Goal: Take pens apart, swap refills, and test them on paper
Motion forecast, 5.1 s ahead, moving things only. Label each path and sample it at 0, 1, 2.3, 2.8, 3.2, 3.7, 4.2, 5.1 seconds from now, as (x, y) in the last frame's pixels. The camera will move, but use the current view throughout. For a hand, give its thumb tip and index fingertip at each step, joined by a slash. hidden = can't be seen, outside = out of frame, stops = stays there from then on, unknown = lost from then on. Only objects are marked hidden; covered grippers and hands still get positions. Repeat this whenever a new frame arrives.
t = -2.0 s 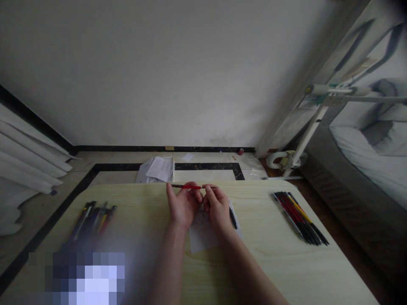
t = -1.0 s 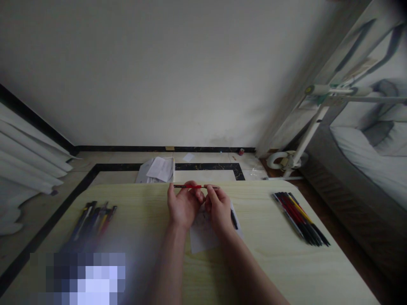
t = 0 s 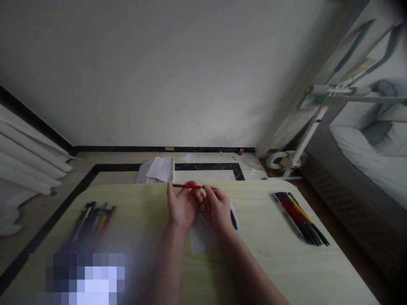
left hand: (174, 183)/(195, 185) (170, 184)/(195, 185) (182, 183)/(192, 184) (172, 184)/(193, 184) (169, 185)/(194, 184) (171, 184)/(192, 183) stops

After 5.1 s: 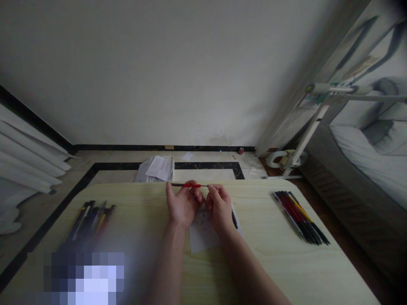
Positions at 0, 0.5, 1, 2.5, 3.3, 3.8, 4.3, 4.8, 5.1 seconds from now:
red pen barrel with black end: (186, 185) (186, 184) (186, 184) (186, 185) (178, 184) (170, 187) (167, 190) (171, 189) (172, 188)
thin pen refill: (204, 186) (204, 186) (204, 186) (204, 186) (201, 187) (204, 186) (233, 181) (244, 201) (242, 214)
left hand: (172, 183)/(195, 183) (173, 182)/(196, 183) (182, 181)/(197, 184) (189, 182)/(196, 184) (184, 182)/(190, 183) (173, 183)/(181, 183) (171, 186)/(175, 192) (174, 185)/(180, 188) (176, 185)/(180, 189)
right hand: (212, 186)/(212, 191) (211, 186)/(211, 192) (210, 186)/(211, 192) (209, 187)/(210, 193) (210, 189)/(210, 195) (218, 188)/(219, 193) (238, 183)/(240, 189) (252, 196)/(256, 200) (242, 202)/(245, 209)

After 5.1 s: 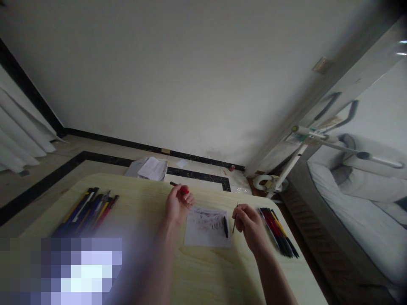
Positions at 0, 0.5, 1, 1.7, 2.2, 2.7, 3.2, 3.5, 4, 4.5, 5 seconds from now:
red pen barrel with black end: (180, 187) (182, 187) (183, 186) (186, 186) (188, 186) (190, 187) (190, 187) (192, 187) stops
thin pen refill: (235, 219) (220, 221) (216, 219) (219, 220) (221, 227) (221, 225) (225, 218) (223, 221) stops
left hand: (183, 185)/(187, 190) (185, 185)/(188, 191) (186, 184)/(189, 190) (189, 184)/(192, 190) (190, 185)/(194, 190) (193, 186)/(197, 190) (193, 186)/(198, 191) (195, 186)/(199, 191) stops
right hand: (237, 209)/(238, 215) (220, 213)/(221, 220) (217, 212)/(218, 217) (219, 211)/(221, 218) (220, 213)/(222, 219) (220, 216)/(222, 221) (226, 211)/(227, 218) (224, 213)/(225, 218) (223, 213)/(224, 218) (223, 214)/(225, 219) (268, 217)/(271, 223)

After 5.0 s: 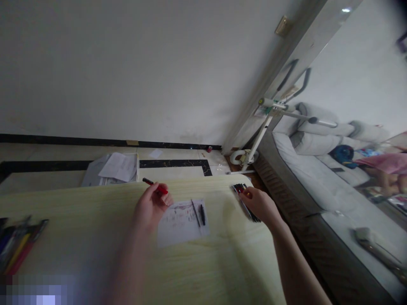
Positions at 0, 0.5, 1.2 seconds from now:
clear pen with black tip: (240, 202) (238, 202) (209, 190)
right hand: (240, 195)/(243, 199) (241, 203)/(244, 206) (212, 192)/(213, 192)

